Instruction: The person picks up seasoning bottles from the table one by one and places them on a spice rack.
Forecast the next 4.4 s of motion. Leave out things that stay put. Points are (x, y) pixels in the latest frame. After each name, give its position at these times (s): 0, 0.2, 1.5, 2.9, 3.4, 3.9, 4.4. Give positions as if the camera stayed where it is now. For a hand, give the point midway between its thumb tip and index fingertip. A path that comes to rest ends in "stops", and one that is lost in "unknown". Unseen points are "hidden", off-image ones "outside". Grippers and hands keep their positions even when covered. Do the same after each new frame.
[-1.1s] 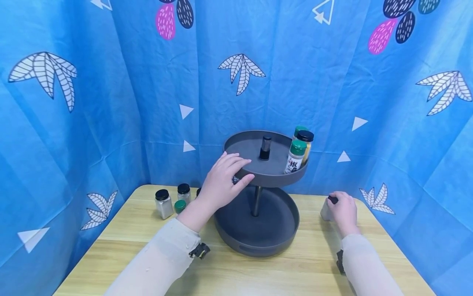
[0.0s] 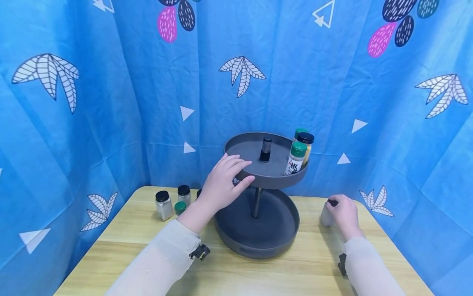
square glass seasoning jar with black lid: (328, 213) (327, 214) (330, 196) (332, 179) (334, 173) (332, 165) (329, 163)
right hand: (327, 202) (327, 202) (330, 181) (334, 161) (336, 154) (336, 145) (332, 143)

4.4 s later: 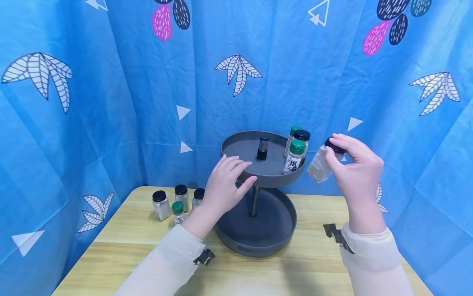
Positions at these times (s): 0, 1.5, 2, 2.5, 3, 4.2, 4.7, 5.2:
square glass seasoning jar with black lid: (325, 161) (304, 157) (295, 153) (286, 152) (280, 156) stops
right hand: (328, 141) (309, 136) (297, 132) (288, 132) (279, 137) (273, 144) stops

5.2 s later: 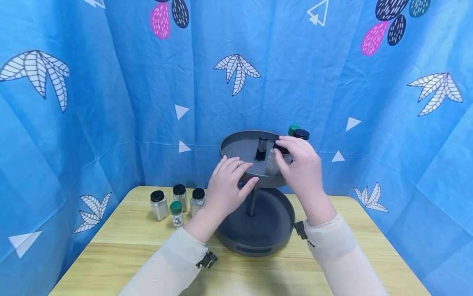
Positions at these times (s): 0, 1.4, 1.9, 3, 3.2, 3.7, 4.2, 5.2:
right hand: (273, 145) (283, 181) (281, 193) (269, 219) (268, 224) (265, 234) (265, 242) (267, 248)

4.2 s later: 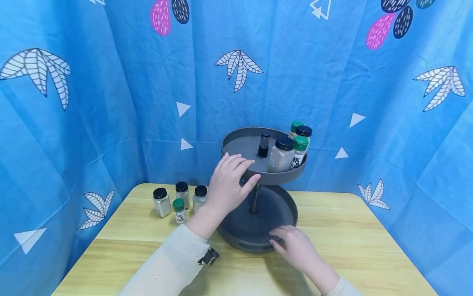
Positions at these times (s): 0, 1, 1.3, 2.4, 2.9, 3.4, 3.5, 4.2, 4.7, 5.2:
left hand: (254, 170) (255, 169) (255, 169) (254, 164) (249, 166) (243, 172) (241, 174) (230, 192) (221, 196) (211, 196)

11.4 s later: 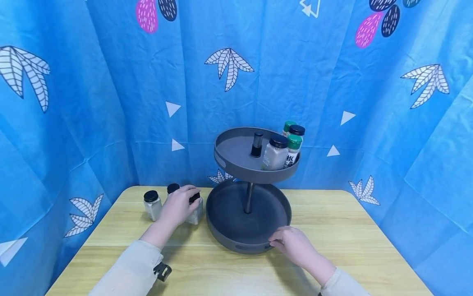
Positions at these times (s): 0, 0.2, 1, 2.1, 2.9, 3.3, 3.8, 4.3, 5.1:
black-lidded glass jar of white seasoning: (194, 209) (196, 208) (200, 207) (221, 214) (236, 222) (243, 226) (250, 229) (253, 231) (253, 232)
left hand: (197, 194) (199, 194) (203, 191) (225, 199) (241, 207) (249, 212) (256, 217) (259, 218) (258, 222)

